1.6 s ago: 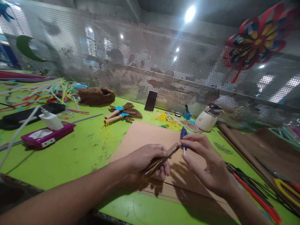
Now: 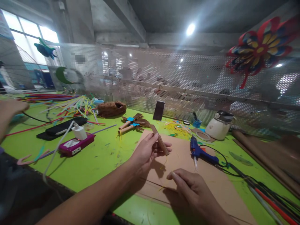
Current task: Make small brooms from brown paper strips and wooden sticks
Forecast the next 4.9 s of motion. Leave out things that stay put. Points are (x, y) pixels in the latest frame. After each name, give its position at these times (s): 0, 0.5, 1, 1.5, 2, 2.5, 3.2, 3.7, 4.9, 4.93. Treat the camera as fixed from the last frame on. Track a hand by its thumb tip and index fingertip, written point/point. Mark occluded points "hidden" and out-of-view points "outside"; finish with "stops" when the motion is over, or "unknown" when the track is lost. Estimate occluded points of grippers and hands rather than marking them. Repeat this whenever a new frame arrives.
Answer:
brown folded paper bundle with yellow string: (160, 140) (163, 144) (173, 158) (166, 149) (168, 152) (168, 152) (170, 157) (172, 159) (172, 163) (172, 163)
blue hot glue gun: (199, 152) (199, 152) (199, 152) (199, 152) (196, 149) (215, 155) (208, 167) (208, 165) (209, 168) (208, 168)
left hand: (159, 134)/(160, 137) (162, 137)/(169, 144) (174, 150)/(178, 158) (165, 143)/(168, 148) (167, 143)/(173, 154) (166, 144)/(172, 152) (171, 149)/(171, 154) (174, 151)/(173, 157) (174, 155)/(173, 160) (174, 155)/(172, 160)
right hand: (173, 176)/(169, 184) (174, 176)/(178, 191) unknown

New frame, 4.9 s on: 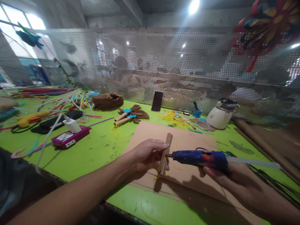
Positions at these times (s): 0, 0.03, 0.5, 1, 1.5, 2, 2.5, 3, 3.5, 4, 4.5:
blue hot glue gun: (202, 160) (201, 160) (202, 161) (201, 164) (203, 162) (203, 162) (200, 166) (198, 172) (197, 174) (196, 176) (202, 161)
left hand: (168, 146)/(166, 151) (168, 146)/(166, 151) (168, 147)/(167, 153) (168, 150)/(166, 153) (169, 151)/(166, 157) stops
right hand: (208, 174)/(201, 171) (208, 175)/(201, 171) (208, 175)/(201, 169) (208, 179)/(199, 170) (212, 179)/(202, 168) (211, 179)/(203, 170) (209, 181)/(200, 174) (207, 185)/(196, 176) (205, 185)/(195, 179) (206, 187)/(196, 183) (208, 172)/(204, 177)

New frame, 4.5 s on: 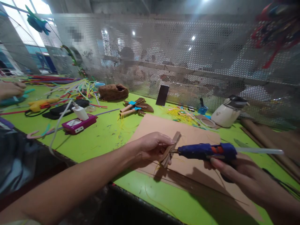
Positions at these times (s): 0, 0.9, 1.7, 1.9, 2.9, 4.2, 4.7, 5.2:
brown folded paper bundle with yellow string: (170, 149) (171, 149) (170, 148) (170, 149) (168, 143) (167, 136) (166, 138) (169, 138)
blue hot glue gun: (209, 152) (203, 162) (208, 156) (204, 157) (200, 126) (194, 135) stops
left hand: (174, 144)/(172, 149) (175, 144)/(170, 147) (176, 144)/(170, 146) (175, 144)/(170, 146) (172, 138)/(169, 142) (168, 131)/(165, 136) (169, 133)/(165, 137) (172, 133)/(168, 139)
right hand: (212, 164)/(206, 169) (207, 173)/(196, 170) (210, 168)/(204, 172) (205, 167)/(202, 174) (199, 131)/(197, 125) (165, 145)/(168, 148) (165, 149)/(165, 148) (167, 144)/(167, 148)

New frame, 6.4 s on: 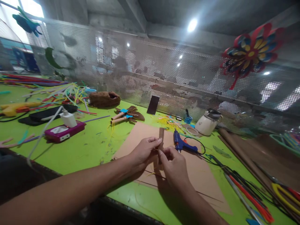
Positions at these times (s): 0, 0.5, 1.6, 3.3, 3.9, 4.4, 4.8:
brown folded paper bundle with yellow string: (161, 144) (162, 148) (161, 151) (161, 160) (166, 157) stops
left hand: (163, 141)/(160, 146) (165, 143)/(161, 148) (166, 144)/(166, 152) (172, 151)/(174, 158) (171, 148)/(176, 156) (174, 147)/(177, 156) (175, 147)/(176, 160)
right hand: (159, 150)/(160, 157) (161, 150)/(162, 159) (180, 141)/(175, 147) (170, 146)/(170, 141) (184, 141)/(175, 138) (183, 149)/(177, 140) (183, 152)/(179, 144)

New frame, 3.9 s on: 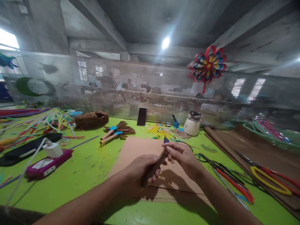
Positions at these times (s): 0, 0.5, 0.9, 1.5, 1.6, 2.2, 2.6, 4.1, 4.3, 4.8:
brown folded paper bundle with yellow string: (155, 167) (155, 166) (157, 166) (157, 166) (156, 166) (153, 165) (149, 164) (145, 147) (146, 147) (150, 156)
left hand: (159, 157)/(165, 163) (162, 155)/(166, 163) (162, 156)/(165, 167) (161, 154)/(164, 171) (161, 155)/(163, 172) (161, 159)/(163, 161) (155, 152)/(157, 157) (148, 136)/(149, 143) (149, 135)/(150, 143) (155, 143)/(159, 148)
right hand: (168, 148)/(162, 147) (168, 155)/(163, 148) (169, 158)/(165, 151) (168, 161)/(164, 150) (167, 161)/(164, 150) (176, 143)/(178, 152) (174, 146)/(175, 154) (155, 177)/(153, 180) (165, 160)/(166, 167) (151, 172)/(152, 181)

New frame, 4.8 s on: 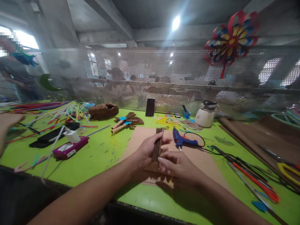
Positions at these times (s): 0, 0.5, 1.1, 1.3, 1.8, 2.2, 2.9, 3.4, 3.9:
brown folded paper bundle with yellow string: (157, 145) (159, 148) (159, 149) (159, 148) (159, 149) (159, 150) (172, 153) (175, 156) (161, 149)
left hand: (163, 133)/(167, 138) (164, 136)/(166, 144) (165, 137)/(165, 145) (165, 138)/(166, 145) (165, 138)/(167, 145) (165, 138)/(166, 145) (177, 161)/(180, 160) (181, 159)/(180, 162) (167, 136)/(168, 142)
right hand: (159, 161)/(159, 169) (161, 157)/(167, 171) (160, 162)/(169, 177) (161, 163)/(168, 177) (161, 161)/(169, 175) (165, 152)/(170, 165) (167, 146)/(169, 149) (182, 137)/(181, 141) (183, 137)/(187, 150)

